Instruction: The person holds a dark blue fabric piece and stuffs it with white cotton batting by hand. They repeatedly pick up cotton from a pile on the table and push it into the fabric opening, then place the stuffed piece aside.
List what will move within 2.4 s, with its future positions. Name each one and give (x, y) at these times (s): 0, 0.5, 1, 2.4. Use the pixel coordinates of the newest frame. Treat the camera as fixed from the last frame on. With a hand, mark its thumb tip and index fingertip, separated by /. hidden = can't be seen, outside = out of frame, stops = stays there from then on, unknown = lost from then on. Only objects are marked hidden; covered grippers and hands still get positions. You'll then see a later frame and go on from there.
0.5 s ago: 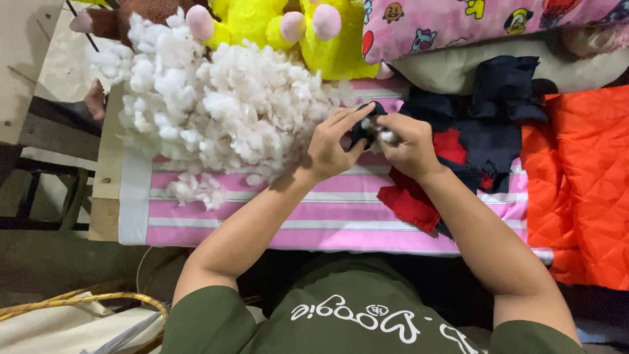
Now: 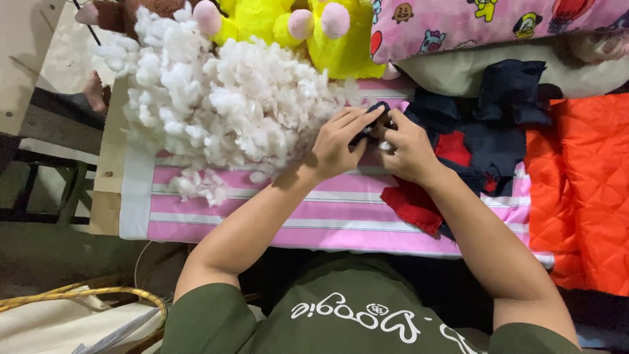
wad of white cotton batting: (386, 146) (406, 133) (378, 137) hidden
right hand: (376, 140)/(379, 141) (388, 114)/(399, 121) (382, 129)/(377, 123) (395, 120)/(381, 114)

